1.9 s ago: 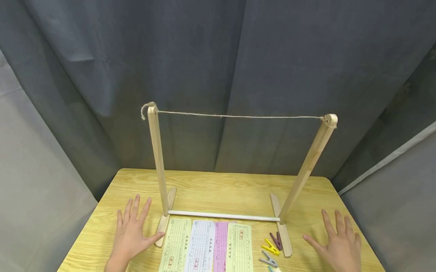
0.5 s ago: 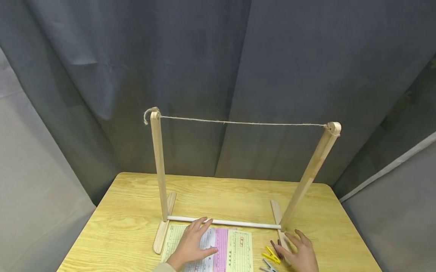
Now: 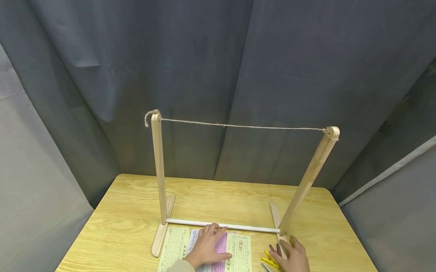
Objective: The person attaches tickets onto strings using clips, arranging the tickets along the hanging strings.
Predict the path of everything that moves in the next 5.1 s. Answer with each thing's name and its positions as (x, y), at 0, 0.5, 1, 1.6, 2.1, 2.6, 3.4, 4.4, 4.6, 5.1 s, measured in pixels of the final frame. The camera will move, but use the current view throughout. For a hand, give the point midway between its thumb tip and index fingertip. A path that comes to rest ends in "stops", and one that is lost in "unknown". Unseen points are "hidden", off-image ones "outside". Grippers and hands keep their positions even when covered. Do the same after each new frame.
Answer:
light green ticket: (239, 254) (239, 254) (239, 254) (240, 258) (240, 259) (240, 258) (236, 257) (237, 253) (237, 252) (232, 249)
purple clip: (277, 251) (277, 251) (277, 251) (274, 250) (274, 249) (276, 249) (273, 249) (278, 245) (276, 245) (277, 241)
left hand: (236, 237) (245, 241) (245, 240) (245, 241) (244, 244) (245, 242) (245, 236) (239, 233) (238, 232) (235, 230)
right hand: (281, 242) (279, 244) (277, 247) (275, 247) (277, 247) (275, 245) (280, 243) (286, 235) (283, 236) (280, 231)

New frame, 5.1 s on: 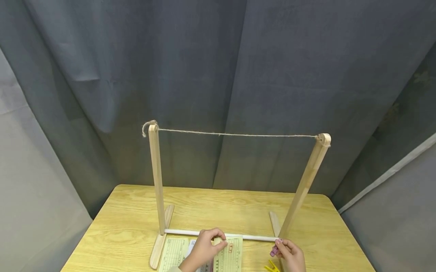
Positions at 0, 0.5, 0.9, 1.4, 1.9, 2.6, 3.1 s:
light green ticket: (229, 256) (222, 250) (215, 246) (205, 228) (194, 212) (185, 188) (180, 179)
purple clip: (276, 249) (275, 242) (271, 236) (266, 220) (259, 206) (254, 176) (244, 161)
left hand: (234, 239) (227, 229) (221, 226) (209, 210) (195, 190) (182, 169) (175, 154)
right hand: (279, 238) (280, 229) (276, 228) (271, 216) (263, 201) (258, 175) (248, 159)

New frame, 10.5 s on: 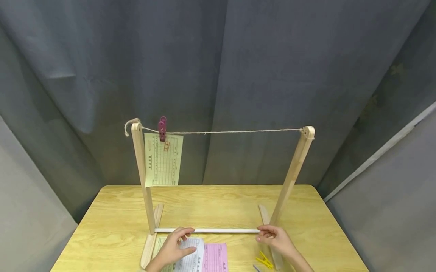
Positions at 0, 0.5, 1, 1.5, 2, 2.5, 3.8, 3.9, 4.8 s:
yellow clip: (265, 261) (265, 261) (262, 254) (262, 257) (261, 256) (261, 257) (260, 252) stops
left hand: (203, 236) (203, 239) (209, 239) (213, 243) (212, 247) (212, 249) (215, 241) stops
right hand: (262, 230) (263, 241) (263, 248) (261, 251) (262, 249) (262, 251) (264, 242) (264, 242) (266, 238)

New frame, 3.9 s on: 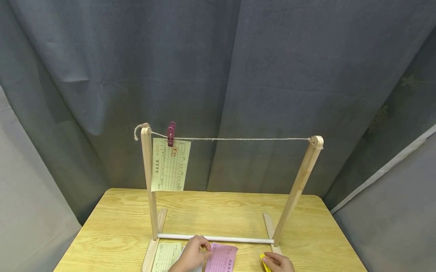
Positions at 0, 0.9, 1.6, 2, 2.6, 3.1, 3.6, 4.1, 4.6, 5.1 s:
pink ticket: (221, 258) (224, 260) (223, 261) (223, 258) (223, 247) (222, 238) (219, 224) (216, 210) (212, 198) (209, 186)
yellow clip: (265, 262) (268, 261) (268, 259) (268, 252) (267, 237) (265, 219) (263, 203) (262, 188) (257, 172) (252, 156)
left hand: (219, 249) (221, 250) (221, 248) (222, 243) (221, 236) (219, 224) (214, 210) (210, 196) (203, 181) (200, 169)
right hand: (269, 252) (271, 248) (273, 246) (271, 239) (270, 227) (270, 211) (269, 196) (267, 182) (263, 166) (258, 151)

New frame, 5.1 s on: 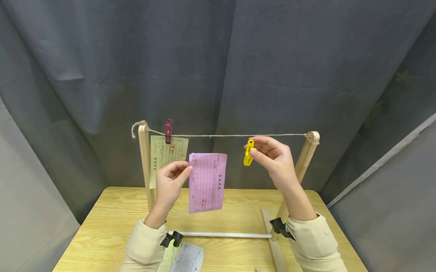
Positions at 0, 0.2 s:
yellow clip: (249, 153) (242, 145)

